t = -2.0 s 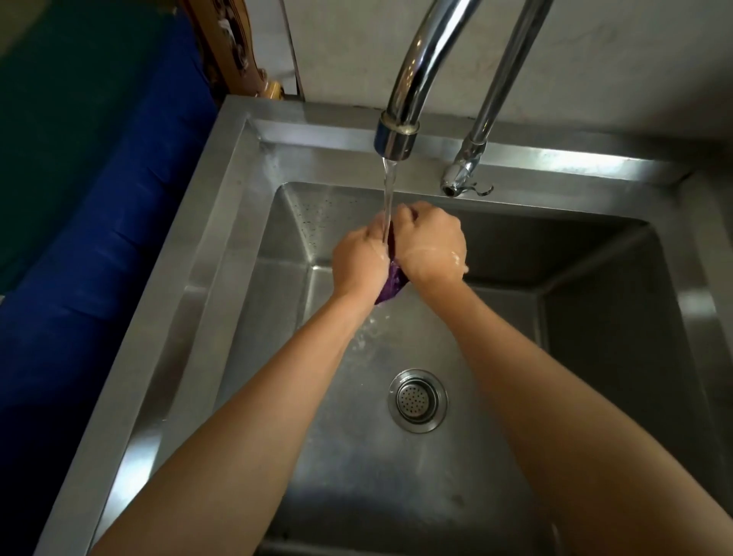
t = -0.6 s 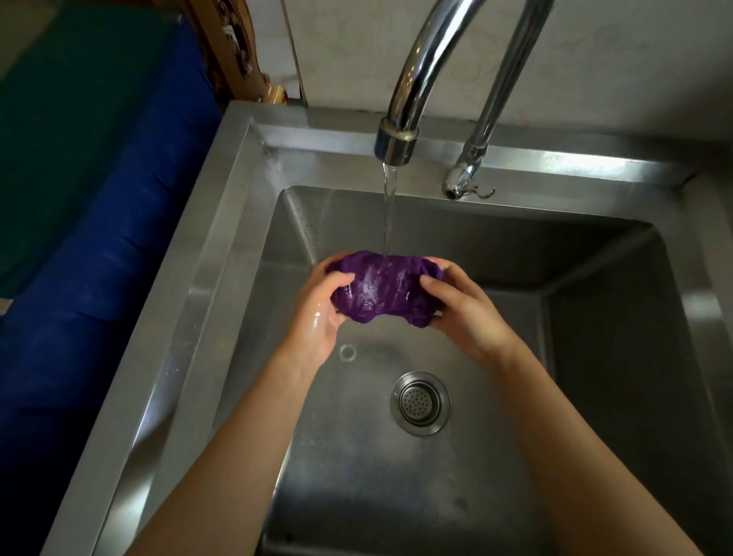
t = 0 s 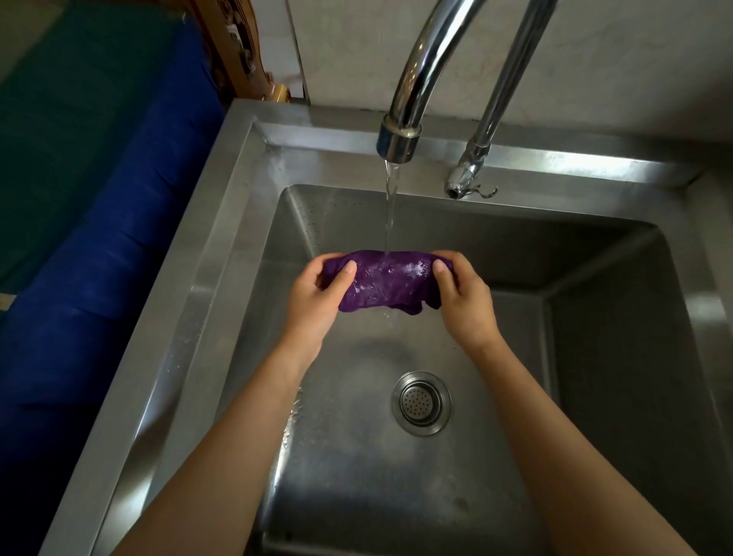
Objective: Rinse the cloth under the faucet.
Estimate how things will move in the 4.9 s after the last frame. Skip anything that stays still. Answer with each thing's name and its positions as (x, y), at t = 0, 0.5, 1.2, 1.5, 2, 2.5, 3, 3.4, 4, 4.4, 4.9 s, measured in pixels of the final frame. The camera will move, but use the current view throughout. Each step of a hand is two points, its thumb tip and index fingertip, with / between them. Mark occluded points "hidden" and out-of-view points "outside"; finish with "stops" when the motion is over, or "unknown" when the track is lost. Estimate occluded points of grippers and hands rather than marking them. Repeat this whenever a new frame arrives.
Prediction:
purple cloth: (387, 281) (386, 315) (395, 284) (382, 280) (396, 276) (392, 259) (394, 253) (399, 270) (387, 262) (379, 257) (389, 263)
left hand: (353, 264)/(351, 256) (376, 235)/(402, 253) (374, 223)/(397, 241) (363, 217)/(386, 247) (366, 239)/(368, 243) (379, 231)/(378, 222) (374, 221)/(399, 242) (383, 220)/(388, 259) (372, 227)/(399, 235) (369, 214)/(386, 238) (375, 207)/(392, 238)
right hand: (440, 260)/(427, 253) (380, 216)/(391, 237) (404, 212)/(395, 240) (374, 240)/(380, 244) (411, 230)/(401, 227) (399, 238)/(403, 245) (371, 228)/(393, 234) (410, 214)/(401, 245) (363, 211)/(376, 221) (365, 235)/(386, 239) (397, 222)/(399, 232)

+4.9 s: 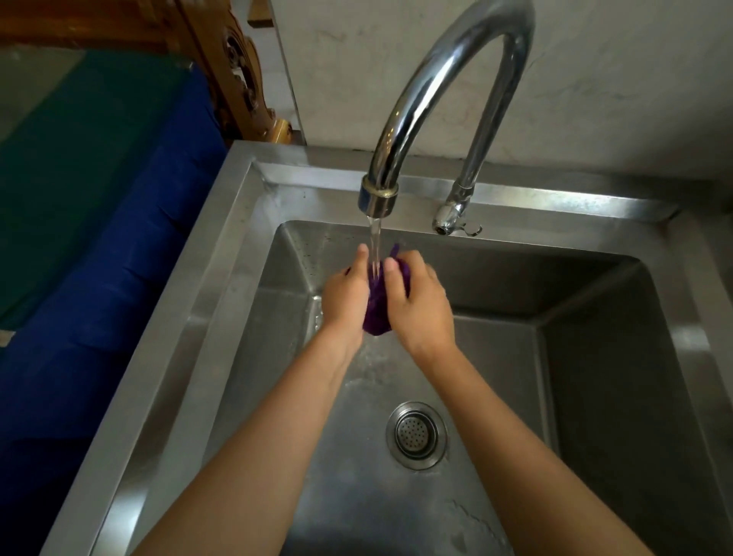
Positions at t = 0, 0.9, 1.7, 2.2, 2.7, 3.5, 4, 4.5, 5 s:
purple cloth: (379, 298) (378, 310) (371, 300) (379, 309) (371, 287) (382, 319) (402, 294) (390, 302) (383, 303)
left hand: (366, 244)/(381, 274) (363, 268)/(383, 288) (349, 252)/(383, 282) (376, 278)/(392, 286) (360, 262)/(391, 288) (352, 237)/(388, 281) (367, 238)/(387, 276) (369, 253)/(387, 275) (374, 266)/(385, 281)
right hand: (386, 260)/(388, 268) (385, 248)/(382, 283) (363, 308)/(369, 265) (388, 285)/(391, 272) (378, 263)/(382, 278) (389, 249)/(388, 262) (453, 232)/(438, 255) (443, 208)/(447, 231) (444, 212)/(447, 229)

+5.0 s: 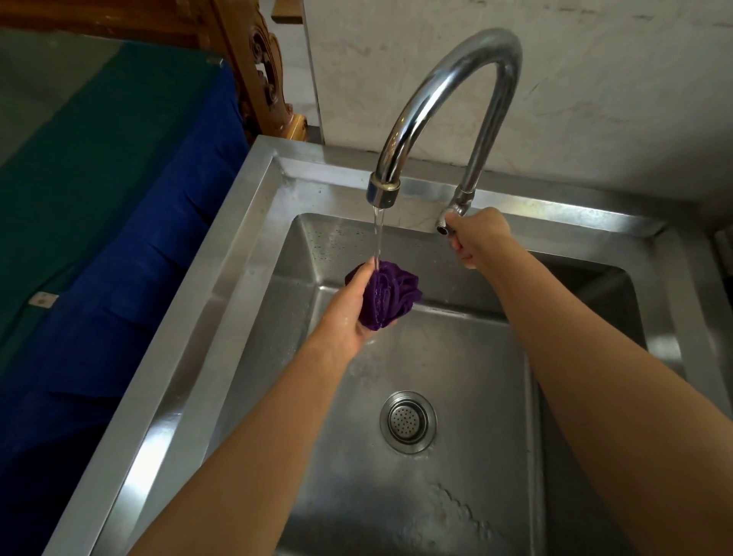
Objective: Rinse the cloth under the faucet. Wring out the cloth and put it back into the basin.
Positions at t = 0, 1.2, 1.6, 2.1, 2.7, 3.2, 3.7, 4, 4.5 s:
purple cloth: (387, 293) (383, 306) (391, 319) (394, 326) (391, 341) (390, 345) (405, 336) (391, 341) (402, 343)
left hand: (381, 259)/(390, 274) (383, 276)/(387, 284) (388, 286)/(404, 296) (373, 298)/(390, 335) (380, 290)/(381, 326) (375, 334)/(379, 326) (369, 316)/(378, 318) (359, 307)/(387, 324) (398, 299)/(409, 324)
right hand: (447, 214)/(450, 230) (457, 221)/(442, 240) (406, 289)/(399, 276) (407, 310)/(397, 332) (396, 307)/(390, 338) (421, 335)/(418, 321) (454, 306)/(447, 309) (412, 344)/(408, 324) (395, 348)/(405, 314)

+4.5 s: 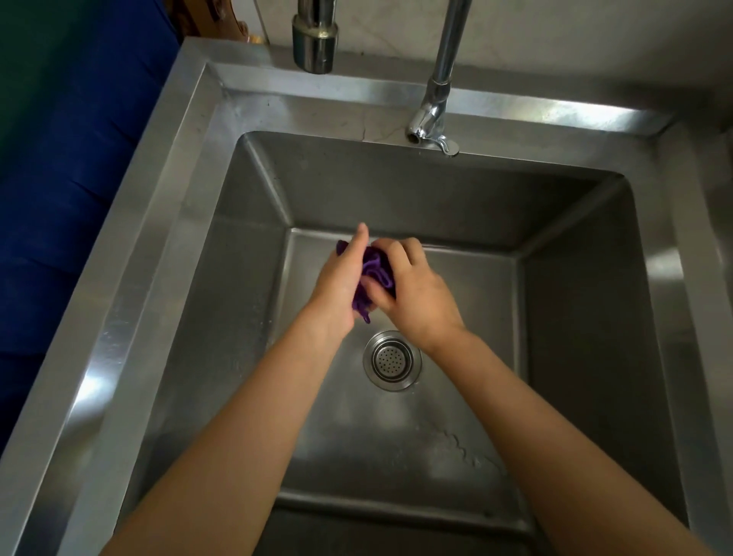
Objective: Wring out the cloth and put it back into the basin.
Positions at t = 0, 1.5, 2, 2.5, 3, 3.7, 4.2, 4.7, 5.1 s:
purple cloth: (372, 273) (362, 269) (369, 267) (379, 269) (378, 267) (376, 255) (384, 271) (404, 254) (431, 276)
left hand: (365, 223)/(381, 252) (359, 231)/(363, 252) (336, 219)/(360, 251) (359, 207)/(361, 250) (356, 243)/(365, 260) (352, 219)/(383, 254) (356, 221)/(371, 259) (384, 196)/(389, 238) (414, 222)/(411, 244)
right hand: (363, 277)/(374, 240) (344, 285)/(343, 223) (367, 229)/(386, 256) (387, 235)/(381, 269) (371, 219)/(377, 231) (385, 218)/(395, 246) (394, 232)/(398, 265) (421, 223)/(409, 243) (451, 227)/(446, 268)

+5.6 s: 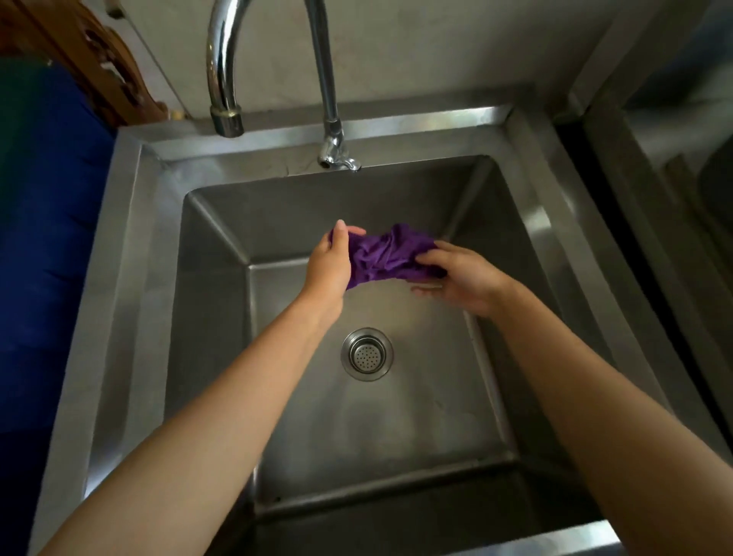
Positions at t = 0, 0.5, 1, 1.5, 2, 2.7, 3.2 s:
purple cloth: (387, 256) (482, 233) outside hidden outside outside outside
left hand: (343, 220)/(368, 235) (466, 182)/(474, 187) outside unknown
right hand: (413, 259)/(407, 248) (502, 208)/(505, 180) outside unknown

